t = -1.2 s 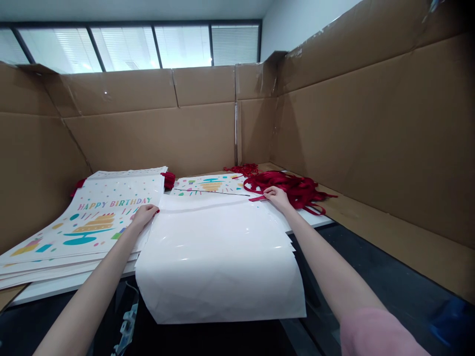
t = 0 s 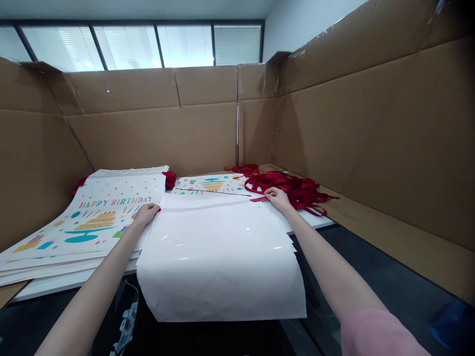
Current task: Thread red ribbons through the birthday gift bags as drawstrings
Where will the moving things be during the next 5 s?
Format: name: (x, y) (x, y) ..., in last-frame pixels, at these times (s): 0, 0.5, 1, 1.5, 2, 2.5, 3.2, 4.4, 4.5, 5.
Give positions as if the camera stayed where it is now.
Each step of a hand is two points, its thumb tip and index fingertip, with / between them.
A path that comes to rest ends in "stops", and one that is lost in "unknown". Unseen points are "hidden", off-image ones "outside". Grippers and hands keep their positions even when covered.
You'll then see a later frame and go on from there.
red ribbon: hidden hidden hidden hidden hidden hidden (260, 188) (245, 150) (247, 151) (242, 156)
glossy white gift bag: (220, 248) (221, 248) (221, 247) (218, 243) (221, 235) stops
left hand: (159, 207)/(160, 210) (160, 206)/(160, 210) (163, 205)/(161, 208) (163, 205)/(161, 204) (162, 201)/(162, 199) (201, 188)/(205, 190) (252, 188)/(252, 190) (232, 139)/(230, 144) (234, 141)/(232, 146) (230, 147)/(228, 153)
right hand: (267, 196)/(265, 194) (267, 195)/(265, 195) (267, 195)/(265, 195) (267, 193)/(267, 193) (270, 189)/(270, 190) (280, 181)/(278, 190) (271, 188)/(271, 195) (313, 165)/(307, 168) (306, 169)/(300, 168) (299, 179)/(296, 181)

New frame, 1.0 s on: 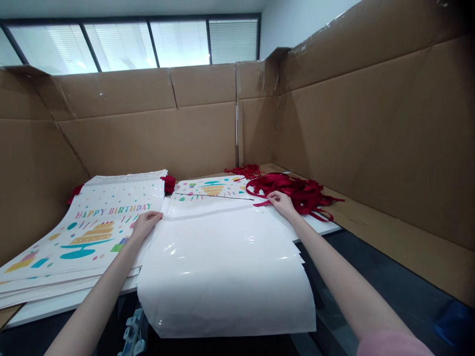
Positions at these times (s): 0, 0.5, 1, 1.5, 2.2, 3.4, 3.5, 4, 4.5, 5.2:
red ribbon: hidden hidden hidden hidden (262, 192) (246, 154) (249, 155) (244, 161) (210, 167) (171, 189)
glossy white gift bag: (224, 255) (221, 251) (224, 243) stops
left hand: (163, 214)/(161, 217) (163, 214)/(160, 212) (162, 210)/(161, 208) (201, 196)/(206, 197) (254, 192)/(254, 193) (233, 143)/(230, 148) (235, 144)/(232, 149) (231, 151)/(229, 157) (172, 154)/(169, 158) (120, 157)/(120, 158)
right hand: (270, 199)/(268, 199) (270, 198)/(269, 197) (273, 194)/(273, 195) (284, 186)/(282, 195) (274, 193)/(274, 199) (318, 169)/(312, 172) (310, 172)/(304, 171) (302, 181)/(299, 183) (306, 182)/(302, 184) (278, 172)/(272, 171)

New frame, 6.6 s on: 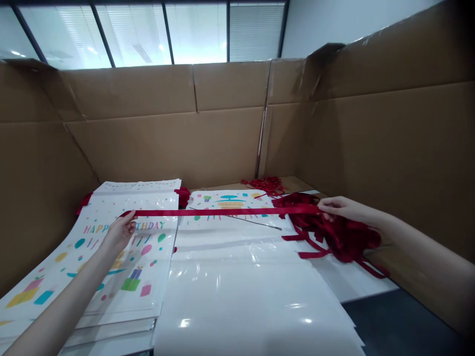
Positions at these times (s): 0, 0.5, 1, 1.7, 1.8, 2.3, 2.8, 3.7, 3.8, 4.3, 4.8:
red ribbon: (223, 212) (264, 212) (276, 222) (258, 232) (256, 232) (271, 226) (268, 224) (258, 219) (258, 220) (250, 223) (251, 221)
long thin metal threading needle: (236, 218) (236, 218) (236, 218) (236, 219) (235, 219) (242, 218) (249, 219) (211, 205) (197, 208) (150, 232) (161, 229)
left hand: (136, 212)/(134, 215) (156, 211)/(153, 211) (152, 215)/(151, 214) (198, 213)/(198, 213) (197, 213)/(197, 214) (218, 221)/(214, 218) (201, 190)/(199, 187) (208, 199)/(206, 203) (196, 202)/(195, 205) (131, 257)/(121, 258) (132, 264)/(120, 267)
right hand: (318, 206)/(327, 216) (369, 197)/(378, 204) (405, 203)/(391, 199) (257, 297)/(239, 265) (260, 295)/(242, 265) (234, 233)/(226, 221) (200, 191)/(201, 196) (232, 175)/(242, 184) (230, 177)/(242, 184) (230, 176)/(234, 181) (224, 184)/(226, 188)

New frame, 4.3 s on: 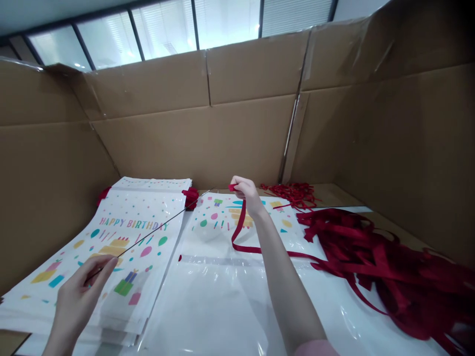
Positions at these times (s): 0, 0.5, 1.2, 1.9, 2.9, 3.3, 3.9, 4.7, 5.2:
red ribbon: (252, 250) (252, 250) (253, 251) (253, 251) (256, 250) (256, 250) (284, 255) (289, 252) (278, 253)
long thin metal threading needle: (152, 232) (162, 232) (163, 229) (165, 230) (170, 236) (168, 236) (124, 248) (130, 221) (120, 218)
left hand: (117, 264)/(111, 262) (113, 275)/(106, 273) (112, 276)/(105, 273) (115, 275)/(108, 274) (124, 277)/(117, 273) (120, 277)/(114, 274) (177, 221)/(177, 217) (200, 194)/(201, 196) (189, 193)/(189, 195)
right hand: (234, 185)/(238, 192) (222, 197)/(225, 201) (221, 200)/(223, 203) (222, 200)/(225, 203) (223, 198)/(220, 200) (221, 200)/(217, 199) (201, 202)/(210, 211) (204, 195)/(216, 205) (196, 206)/(202, 212)

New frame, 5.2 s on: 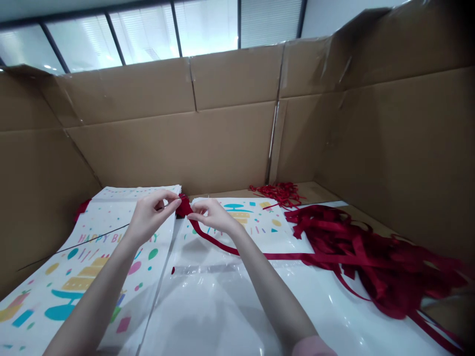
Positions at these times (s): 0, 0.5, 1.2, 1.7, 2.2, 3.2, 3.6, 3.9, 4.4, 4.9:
red ribbon: (273, 256) (264, 264) (185, 252) (197, 268) (105, 231) (112, 355) (113, 349) (114, 347) (115, 347) (118, 343)
long thin metal threading needle: (102, 235) (64, 262) hidden hidden hidden (102, 261) (98, 266) (95, 269) (92, 266) (90, 265)
glossy white gift bag: (241, 320) (241, 320) (241, 320) (241, 320) (241, 320) (236, 331) stops
left hand: (180, 202)/(180, 204) (163, 216)/(165, 219) unknown
right hand: (187, 215)/(194, 220) (178, 211)/(173, 239) (198, 218)/(206, 233) (193, 229)/(200, 240) (108, 205)/(105, 193) (174, 263)/(172, 263) (178, 264)/(173, 267) stops

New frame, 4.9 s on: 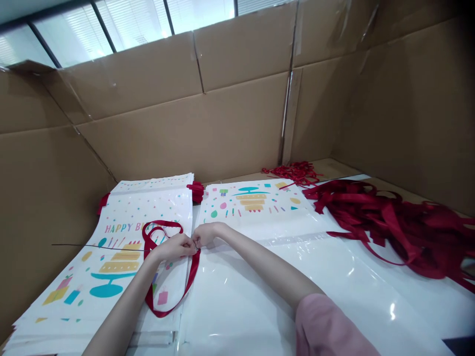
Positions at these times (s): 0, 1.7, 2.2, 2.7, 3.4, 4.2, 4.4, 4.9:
red ribbon: (160, 314) (155, 307) (156, 305) (156, 305) (160, 304) (163, 308) (162, 307) (163, 302)
long thin metal threading needle: (122, 248) (143, 239) (142, 240) (143, 238) (151, 241) (152, 242) (152, 243) (149, 249)
left hand: (195, 253)/(189, 258) (197, 248)/(197, 249) (197, 250)/(197, 249) (195, 246)/(200, 253) (193, 248)/(201, 251) (190, 244)/(192, 249) (189, 244)/(193, 249) (190, 249)/(189, 249)

